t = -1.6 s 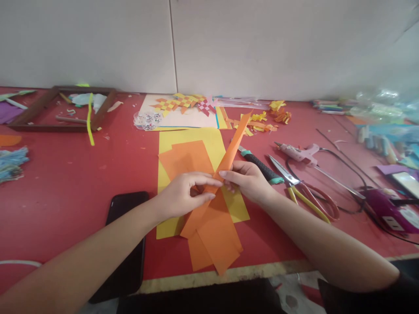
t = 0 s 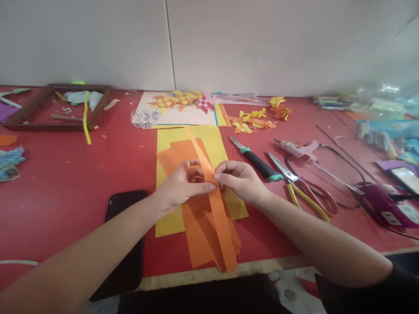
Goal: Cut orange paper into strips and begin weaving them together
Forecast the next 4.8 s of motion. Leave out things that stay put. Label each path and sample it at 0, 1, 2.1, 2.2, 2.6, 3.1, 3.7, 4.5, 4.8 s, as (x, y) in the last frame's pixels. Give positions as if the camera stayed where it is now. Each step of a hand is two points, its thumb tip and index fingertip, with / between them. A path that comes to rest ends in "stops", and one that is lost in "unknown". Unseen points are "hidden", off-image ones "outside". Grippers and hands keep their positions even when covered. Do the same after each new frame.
folded orange paper strip: (213, 189) (199, 170) (174, 155) (177, 156) (203, 197) (208, 197) (207, 194) (204, 200) (202, 211)
left hand: (218, 183)/(202, 165) (202, 158)/(187, 158) (170, 146)/(158, 150) (168, 145)/(159, 147) (212, 184)/(202, 164) (216, 190)/(208, 172) (216, 187)/(205, 180) (215, 189)/(220, 184) (214, 195)/(223, 187)
right hand: (213, 175)/(218, 180) (213, 181)/(215, 182) (227, 185)/(230, 184) (233, 188)/(237, 186) (216, 175)/(219, 181) (211, 186)/(216, 187) (218, 168)/(224, 172) (221, 161)/(232, 171) (219, 163)/(231, 171)

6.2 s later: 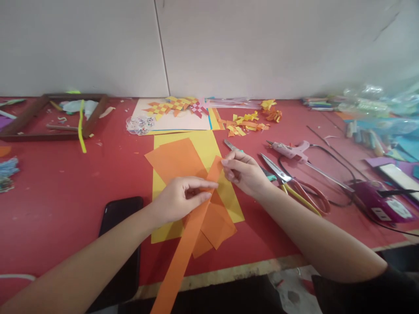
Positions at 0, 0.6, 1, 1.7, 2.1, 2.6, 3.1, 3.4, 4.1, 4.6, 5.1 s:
folded orange paper strip: (191, 231) (200, 226) (202, 220) (202, 235) (223, 220) (241, 227) (246, 237) (242, 224) (212, 185) (172, 161) (180, 157)
left hand: (211, 194)/(217, 187) (209, 184)/(207, 165) (211, 190)/(209, 164) (218, 211)/(217, 171) (214, 190)/(213, 159) (208, 180)/(199, 178) (211, 186)/(206, 187) (212, 183)/(204, 183) (211, 177)/(197, 179) (167, 148)/(159, 157) (210, 182)/(202, 185)
right hand: (222, 162)/(232, 166) (208, 180)/(211, 183) (206, 190)/(213, 189) (223, 155)/(228, 161) (215, 164)/(218, 170) (210, 177)/(212, 177) (209, 182)/(211, 182) (211, 180)/(213, 181) (212, 176)/(214, 178) (210, 181)/(211, 183) (210, 178)/(213, 181)

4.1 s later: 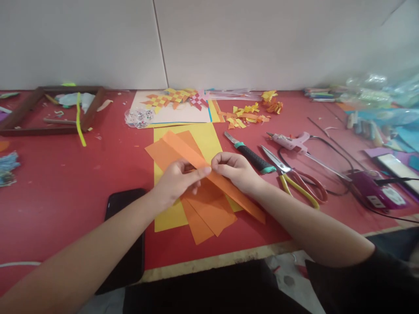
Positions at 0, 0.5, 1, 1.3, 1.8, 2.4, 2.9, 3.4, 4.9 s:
folded orange paper strip: (213, 175) (173, 153) (181, 149) (166, 145) (164, 158) stops
black and teal utility knife: (249, 154) (249, 154) (249, 154) (249, 154) (252, 142) (204, 178) (200, 171) (201, 170) (203, 167)
left hand: (212, 168)/(198, 171) (167, 140)/(160, 149) (211, 173)/(203, 177) (194, 151)/(191, 161) (201, 165)/(193, 194) (192, 153)/(187, 161) (187, 151)/(184, 160) (189, 149)/(186, 157) (196, 152)/(193, 155)
right hand: (213, 167)/(214, 169) (211, 173)/(212, 174) (211, 169)/(214, 172) (219, 163)/(221, 165) (243, 138)/(241, 145) (204, 182)/(196, 172) (208, 177)/(209, 184) (212, 179)/(204, 180) (209, 171)/(210, 179)

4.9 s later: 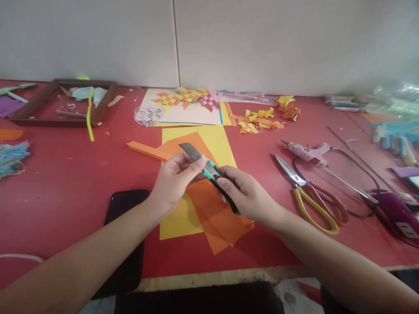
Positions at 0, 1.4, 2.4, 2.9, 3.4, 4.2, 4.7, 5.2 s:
folded orange paper strip: (170, 159) (170, 159) (170, 159) (170, 159) (170, 159) (170, 159) (179, 165) (179, 163)
black and teal utility knife: (213, 174) (204, 171) (202, 167) (199, 164) (210, 168) (206, 176) (255, 151) (249, 159)
left hand: (207, 158)/(202, 160) (213, 173)/(206, 168) (213, 172)/(207, 158) (203, 167)/(203, 159) (197, 156)/(201, 152) (190, 147)/(185, 158) (193, 163)/(202, 158) (203, 177)/(216, 168)
right hand: (217, 178)/(218, 187) (213, 182)/(208, 178) (209, 186)/(204, 168) (205, 192)/(203, 171) (219, 171)/(212, 171) (214, 185)/(214, 189) (241, 160)/(246, 158) (248, 161)/(240, 150)

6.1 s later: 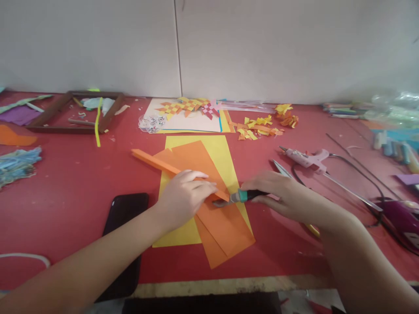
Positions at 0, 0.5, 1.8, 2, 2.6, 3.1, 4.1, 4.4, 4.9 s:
black and teal utility knife: (246, 195) (244, 197) (243, 199) (248, 199) (245, 198) (247, 198) (246, 197) (243, 203) (248, 202)
left hand: (206, 189)/(216, 191) (227, 235)/(222, 190) (223, 254)/(224, 199) (223, 248)/(224, 200) (222, 250)/(224, 201) (222, 249)/(225, 200) (209, 202)/(208, 181) (204, 198)/(211, 198) (202, 196)/(212, 196)
right hand: (252, 195)/(237, 193) (257, 201)/(232, 200) (256, 205)/(232, 203) (259, 204)/(235, 200) (255, 204)/(232, 200) (256, 203)/(234, 201) (258, 201)/(235, 199) (257, 209)/(231, 209) (260, 207)/(237, 206)

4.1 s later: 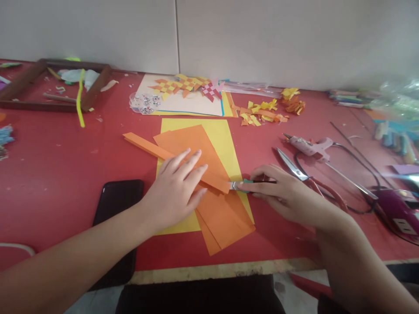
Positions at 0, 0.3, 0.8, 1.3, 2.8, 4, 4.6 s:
folded orange paper strip: (177, 163) (177, 163) (179, 164) (189, 163) hidden hidden (186, 166)
black and teal utility knife: (247, 185) (244, 191) (250, 190) (246, 195) (247, 193) (243, 189) (244, 189)
left hand: (209, 190)/(208, 168) (204, 185)/(211, 186) (202, 183)/(213, 183) (205, 192)/(216, 191) unknown
right hand: (259, 189)/(236, 186) (258, 197)/(232, 197) (261, 195)/(237, 194) (258, 201)/(233, 200) (254, 200)/(231, 196) (250, 199)/(227, 192) (253, 195)/(229, 191)

